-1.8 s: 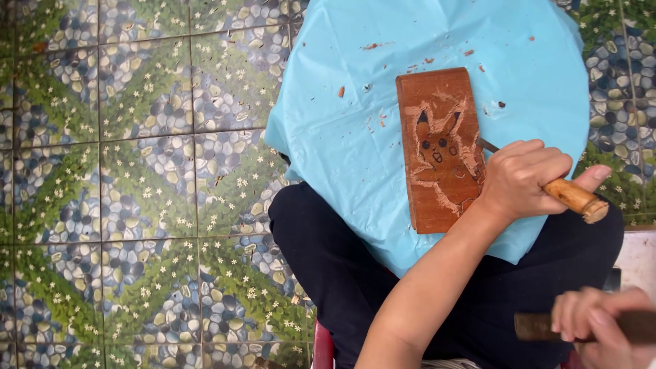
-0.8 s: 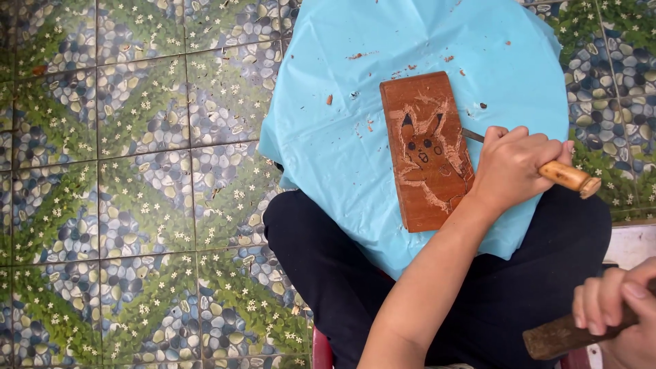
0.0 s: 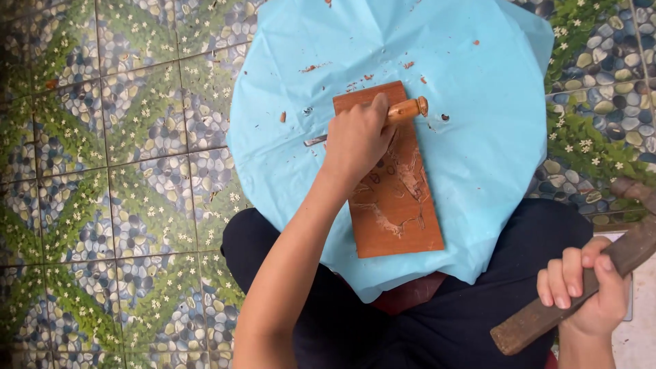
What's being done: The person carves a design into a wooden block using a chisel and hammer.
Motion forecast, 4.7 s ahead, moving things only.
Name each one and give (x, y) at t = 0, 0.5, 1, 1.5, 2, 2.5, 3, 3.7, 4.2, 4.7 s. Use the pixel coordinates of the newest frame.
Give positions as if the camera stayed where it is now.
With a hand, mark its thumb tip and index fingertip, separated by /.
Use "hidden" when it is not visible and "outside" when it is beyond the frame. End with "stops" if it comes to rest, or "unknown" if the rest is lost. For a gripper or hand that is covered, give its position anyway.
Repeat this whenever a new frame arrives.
wood-handled chisel: (373, 121) (382, 139) (385, 135) (383, 144) (377, 133) (395, 131) (388, 81) (438, 63) (452, 77) (448, 80)
claw hammer: (600, 272) (591, 282) (597, 276) (596, 277) (590, 281) (579, 294) (582, 291) (583, 296) (586, 295) (586, 289)
carved wooden block: (390, 172) (385, 173) (388, 171) (388, 170) (387, 170) (389, 159) stops
left hand: (384, 120)/(374, 118) (416, 151)/(388, 135) (420, 142)/(391, 132) (421, 179)/(400, 139) (396, 131)/(382, 129) (398, 141)/(393, 137) (387, 54)/(400, 67) (454, 42)/(441, 65) (469, 59)/(456, 85) (465, 61)/(453, 88)
right hand: (598, 257)/(584, 266) (599, 266)/(583, 273) (600, 262)/(586, 269) (603, 264)/(587, 270) (606, 265)/(588, 271) (612, 266)/(594, 270) (614, 295)/(600, 272) (613, 286)/(599, 272) (616, 277)/(600, 273) (610, 296)/(600, 270)

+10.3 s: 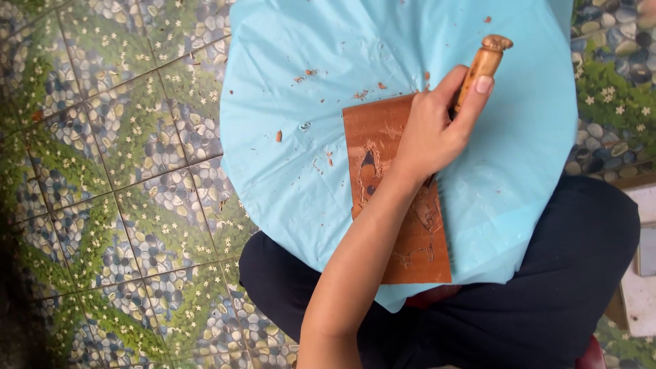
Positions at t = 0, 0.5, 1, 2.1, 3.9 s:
wood-handled chisel: (464, 103) (469, 115) (471, 120) (467, 110) (471, 117)
claw hammer: hidden hidden (623, 17) (597, 93) hidden
left hand: (484, 81)/(461, 108) (496, 95)/(472, 117) (498, 99)/(472, 119) (495, 90)/(497, 92) (501, 104)/(474, 108)

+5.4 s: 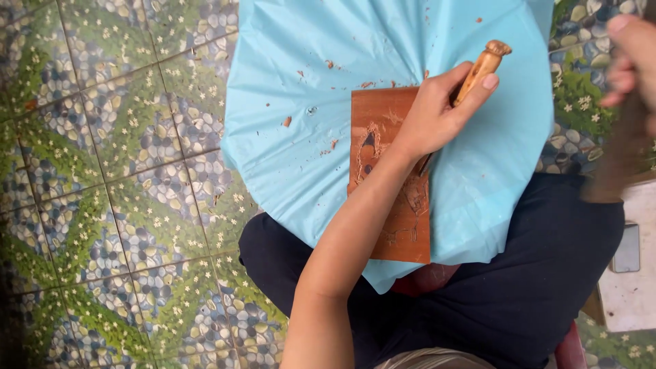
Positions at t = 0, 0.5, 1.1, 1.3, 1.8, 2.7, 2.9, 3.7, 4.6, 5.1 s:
wood-handled chisel: (460, 103) (460, 93) (395, 141) (408, 114) (430, 90) (434, 86) (439, 84) (433, 88) (454, 87) (455, 88)
claw hammer: (636, 108) (564, 98) (571, 97) (568, 101) (566, 108) (562, 107) (561, 108) (559, 107) (603, 47) (619, 25)
left hand: (493, 80)/(460, 100) (480, 62)/(494, 92) (361, 137)/(404, 138) (389, 84)/(415, 129) (427, 48)/(429, 97) (436, 46)/(433, 96) (445, 48)/(435, 95) (438, 48)/(434, 97) (476, 54)/(464, 102) (477, 55)/(452, 100)
right hand: (612, 22)/(615, 62) (540, 83)/(551, 86) (553, 77)/(564, 83) (552, 78)/(562, 83) (552, 80)/(561, 84) (547, 78)/(558, 84) (546, 78)/(555, 84) (539, 80)/(550, 81) unknown

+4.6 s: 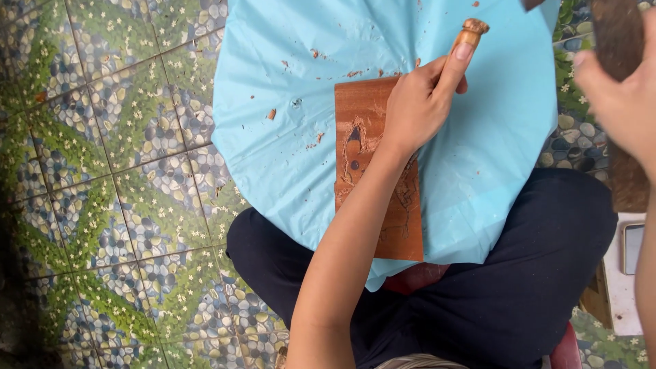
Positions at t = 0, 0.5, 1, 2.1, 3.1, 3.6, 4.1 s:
wood-handled chisel: (443, 84) (443, 85) (440, 89) (439, 87) (432, 92) (433, 90) (425, 87)
claw hammer: (619, 40) (641, 15) (594, 41) hidden (597, 41) (617, 30) (634, 20)
left hand: (465, 49)/(455, 100) (466, 50)/(442, 98) (463, 57)/(436, 102) (457, 54)/(452, 103) (459, 58)/(425, 100) (457, 56)/(423, 98) (442, 55)/(420, 99)

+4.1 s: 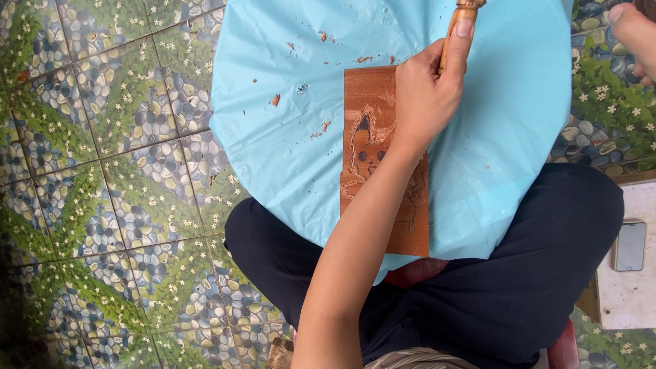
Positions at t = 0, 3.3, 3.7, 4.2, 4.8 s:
wood-handled chisel: (444, 65) (464, 92) (472, 93) (475, 97) (448, 124)
claw hammer: (647, 10) (628, 44) (622, 66) (610, 110) (490, 97)
left hand: (466, 28)/(437, 78) (501, 68)/(495, 101) (510, 69)/(496, 105) (525, 83)/(488, 92) (471, 118)/(445, 122)
right hand: (616, 8)/(621, 41) (606, 79)/(632, 43) (614, 77)/(643, 43) (590, 83)/(600, 84) (451, 99)/(474, 89)

